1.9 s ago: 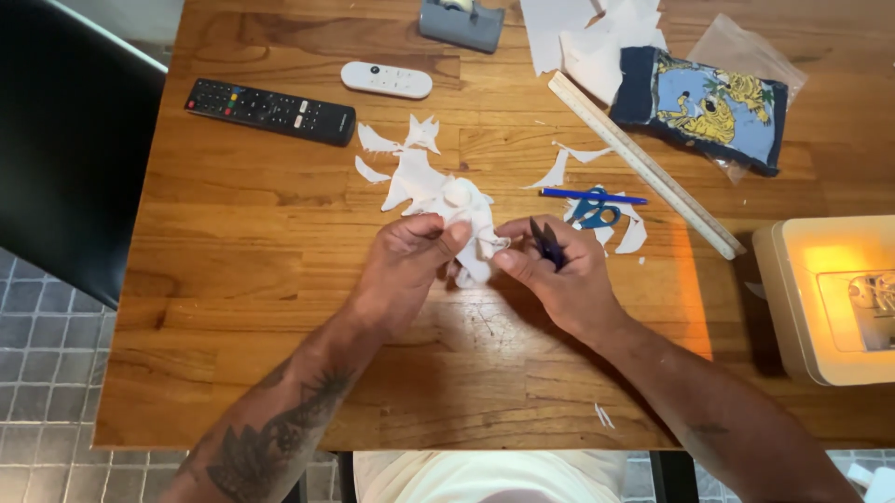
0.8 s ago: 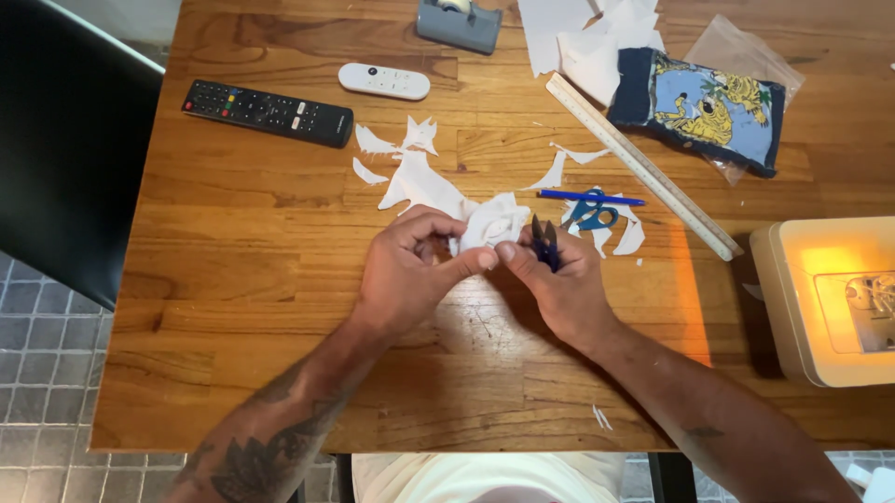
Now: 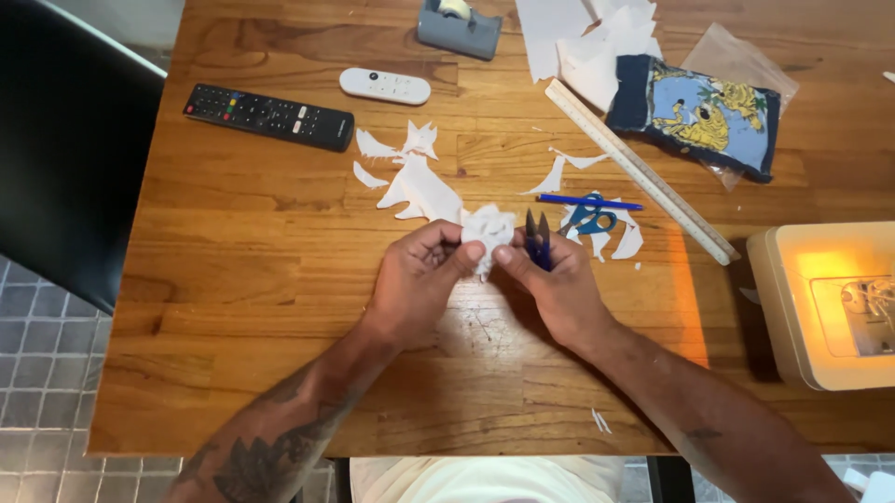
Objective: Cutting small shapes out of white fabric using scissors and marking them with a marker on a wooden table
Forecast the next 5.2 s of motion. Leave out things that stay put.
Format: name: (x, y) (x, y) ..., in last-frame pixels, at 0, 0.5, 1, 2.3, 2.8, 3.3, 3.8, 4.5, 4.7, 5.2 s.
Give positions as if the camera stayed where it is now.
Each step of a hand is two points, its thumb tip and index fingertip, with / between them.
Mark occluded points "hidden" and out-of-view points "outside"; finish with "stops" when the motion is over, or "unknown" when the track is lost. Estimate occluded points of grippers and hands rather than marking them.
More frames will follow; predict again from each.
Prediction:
white cut fabric shape: (485, 232) (489, 232) (490, 237) (497, 236) (494, 238) (499, 244) (459, 219) (435, 213) (444, 223) (432, 213)
dark blue thread snips: (537, 242) (543, 228) (546, 231) (557, 229) (555, 237) (572, 234) (504, 276) (454, 316) stops
blue pen: (590, 201) (590, 201) (590, 201) (590, 201) (590, 201) (590, 201) (590, 201) (564, 190) (574, 185) (494, 273)
left hand: (484, 244)/(481, 247) (474, 236)/(475, 246) (467, 229)/(474, 246) (486, 252)/(481, 259) (504, 272)/(485, 269) (494, 243)/(491, 285) (426, 205)/(427, 226) (397, 198)/(398, 199) (415, 207)/(409, 190) (409, 195)/(412, 205)
right hand: (495, 247)/(507, 256) (510, 236)/(518, 259) (512, 232)/(522, 265) (525, 241)/(524, 251) (514, 245)/(521, 247) (528, 240)/(527, 245) (487, 285)/(493, 267) (578, 203)/(580, 193) (562, 191)/(568, 182) (513, 308)/(483, 269)

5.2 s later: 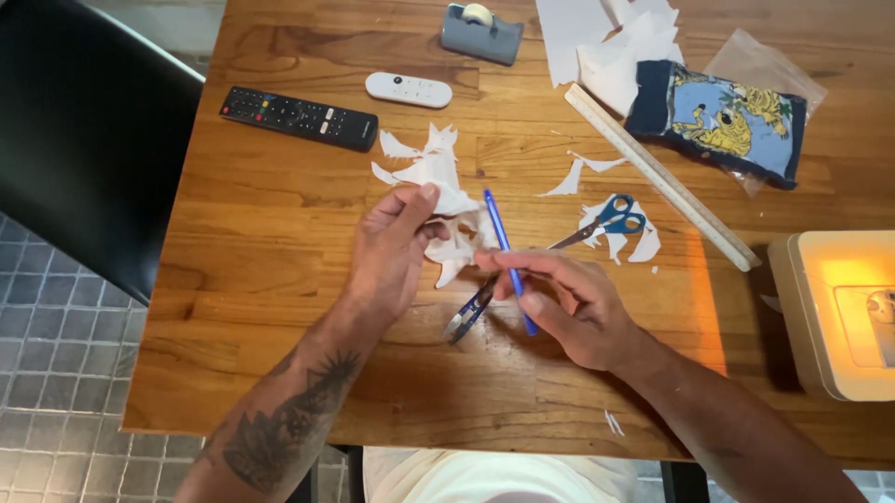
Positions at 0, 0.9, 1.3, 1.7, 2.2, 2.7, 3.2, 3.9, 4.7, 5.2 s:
white cut fabric shape: (450, 210) (482, 223) (505, 237) (508, 236) (511, 241) (515, 248) (518, 247) (522, 247) (500, 247) (506, 248)
blue pen: (509, 261) (518, 263) (532, 270) (524, 270) (528, 275) (539, 280) (543, 285) (545, 278) hidden hidden
left hand: (429, 192)/(432, 202) (465, 216)/(477, 220) (499, 248)/(494, 256) (505, 259)/(490, 221) (500, 250)/(494, 225) (509, 258)/(500, 218) (506, 259)/(500, 236) (508, 255)/(508, 236) (496, 253)/(479, 230) (492, 253)/(481, 235)
right hand: (527, 300)/(499, 262) (515, 268)/(516, 253) (521, 264)/(522, 248) (513, 266)/(509, 258) (511, 270)/(518, 268) (513, 262)/(516, 290) (517, 265)/(528, 270) (512, 273)/(515, 276) (508, 270)/(519, 268) (506, 271)/(517, 266)

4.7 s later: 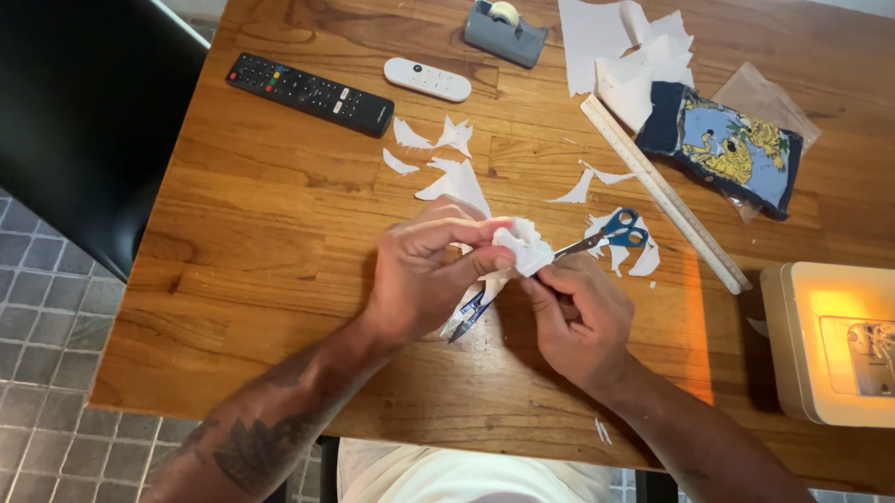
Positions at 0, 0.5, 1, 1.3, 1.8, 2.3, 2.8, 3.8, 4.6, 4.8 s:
white cut fabric shape: (522, 249) (527, 250) (522, 244) (521, 250) (521, 247) (527, 266) (533, 281) (548, 268) stops
left hand: (520, 254)/(505, 230) (517, 254)/(508, 235) (515, 245)/(506, 231) (508, 238)/(496, 247) (511, 246)/(510, 213) (523, 265)/(519, 237) (520, 282)/(528, 266) (530, 273)/(532, 261) (529, 275)/(524, 259) (529, 277)/(528, 265)
right hand: (525, 272)/(536, 271) (521, 274)/(533, 270) (526, 274)/(543, 268) (535, 267)/(546, 267) (530, 270)/(523, 274) (535, 283)/(524, 294) (528, 294)/(511, 310) (536, 266)/(556, 283) (541, 269)/(546, 282) (546, 271)/(550, 290)

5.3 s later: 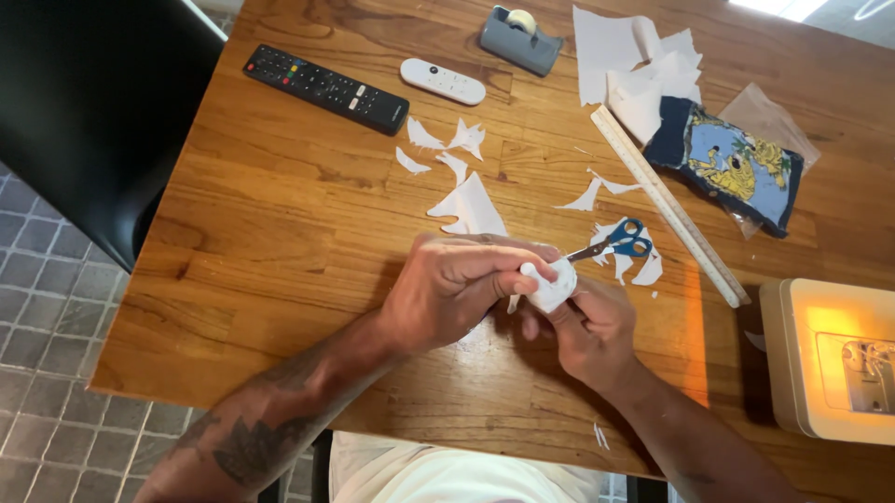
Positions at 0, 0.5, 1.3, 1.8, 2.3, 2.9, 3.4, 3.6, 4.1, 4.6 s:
white cut fabric shape: (550, 284) (549, 260) (507, 242) (510, 244) (509, 229) (503, 229) (502, 222) (515, 233) (542, 254) (571, 271)
blue pen: hidden hidden (472, 336) (495, 342) (510, 353) stops
blue-handled scissors: (613, 243) (613, 243) (613, 243) (613, 243) (613, 243) (623, 250) (575, 260) (570, 268) (574, 305) (614, 317)
left hand: (541, 278)/(546, 270) (535, 262)/(541, 224) (495, 213)/(482, 200) (484, 205)/(484, 195) (466, 196)/(468, 191) (472, 193)/(465, 171) (471, 192)/(474, 189) (495, 213)/(493, 203) (529, 258)/(522, 249) (542, 259)/(550, 256)
right hand: (538, 286)/(528, 314) (527, 288)/(532, 280) (479, 335)/(482, 323) (504, 313)/(512, 304) (515, 303)/(517, 303) (614, 258)/(627, 245) (569, 263)/(561, 254) (556, 262)/(546, 255) (563, 293)/(557, 280) (593, 315)/(589, 302)

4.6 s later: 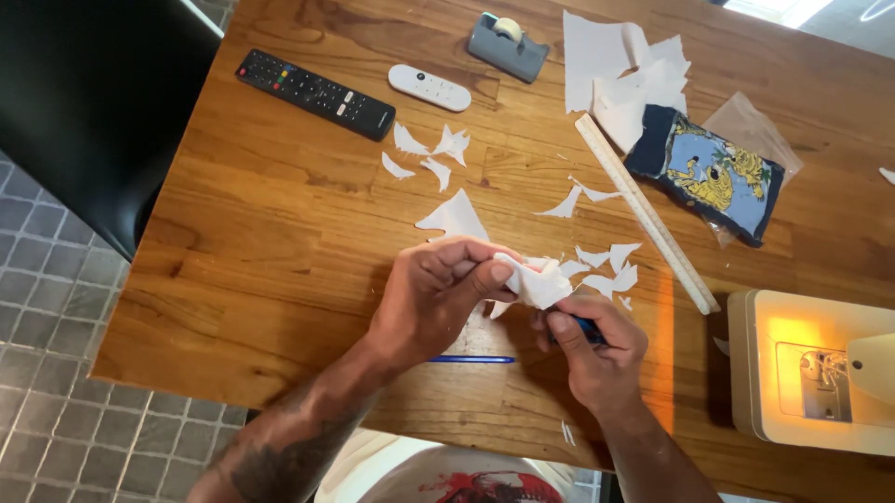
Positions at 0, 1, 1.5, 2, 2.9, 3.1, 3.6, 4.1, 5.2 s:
white cut fabric shape: (534, 282) (545, 277) (547, 284) (542, 289) (493, 263) (507, 268) (520, 288) (513, 273) (510, 271)
blue-handled scissors: (576, 324) (561, 329) (592, 333) (592, 338) (586, 319) (582, 317) (589, 312) (590, 339) (563, 334)
left hand: (507, 271)/(516, 266) (530, 267)/(520, 275) (520, 260)/(539, 261) (518, 278)/(530, 273) (454, 228)/(464, 234) (466, 242)/(473, 251) (530, 304)/(529, 258) (485, 266)/(502, 254) (516, 303)/(513, 258)
right hand: (557, 321)/(556, 309) (551, 323)/(556, 313) (565, 321)/(569, 306) (563, 321)/(566, 314) (513, 322)/(551, 277) (544, 289)/(546, 286) (547, 279)/(548, 271) (569, 325)/(569, 314) (547, 331)/(556, 302)

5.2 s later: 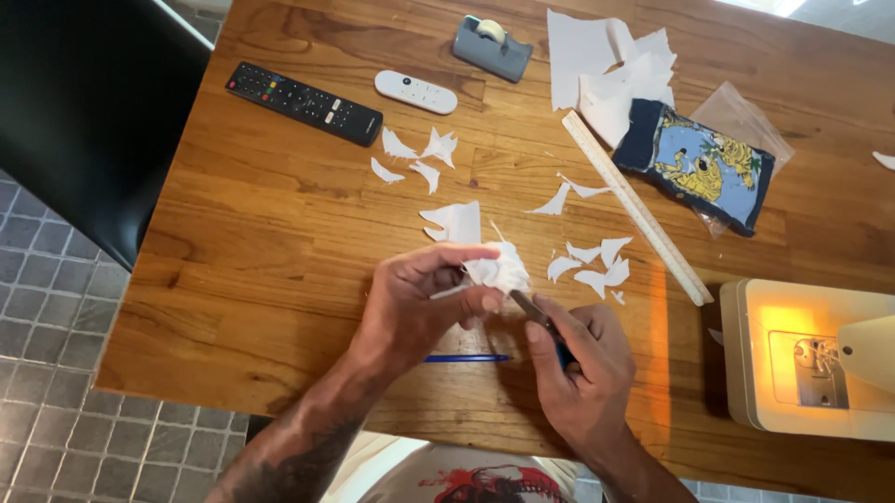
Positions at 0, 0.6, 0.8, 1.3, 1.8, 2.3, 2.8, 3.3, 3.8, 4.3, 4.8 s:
white cut fabric shape: (495, 271) (520, 296) (514, 287) (531, 299) (531, 297) (533, 305) (532, 302) (532, 316) (541, 303) stops
blue-handled scissors: (548, 331) (559, 336) (557, 337) (553, 337) (557, 340) (547, 354) (549, 358) (568, 358) (553, 353) (566, 350) (551, 352)
left hand: (501, 302)/(498, 258) (512, 302)/(521, 290) (517, 306)/(519, 257) (521, 296)/(537, 289) (513, 296)/(537, 290) (525, 301)/(538, 293) (538, 319)/(553, 294) (531, 324)/(538, 310) (536, 305)/(543, 269) (538, 295)/(551, 288) (530, 287)/(547, 283)
right hand: (534, 329)/(543, 299) (539, 330)/(539, 313) (536, 337)/(543, 308) (530, 332)/(526, 321) (526, 324)/(526, 305) (516, 339)/(511, 315) (525, 346)/(520, 328) (529, 338)/(524, 328) (532, 335)/(525, 326) (540, 326)/(537, 314) (537, 332)/(530, 322)

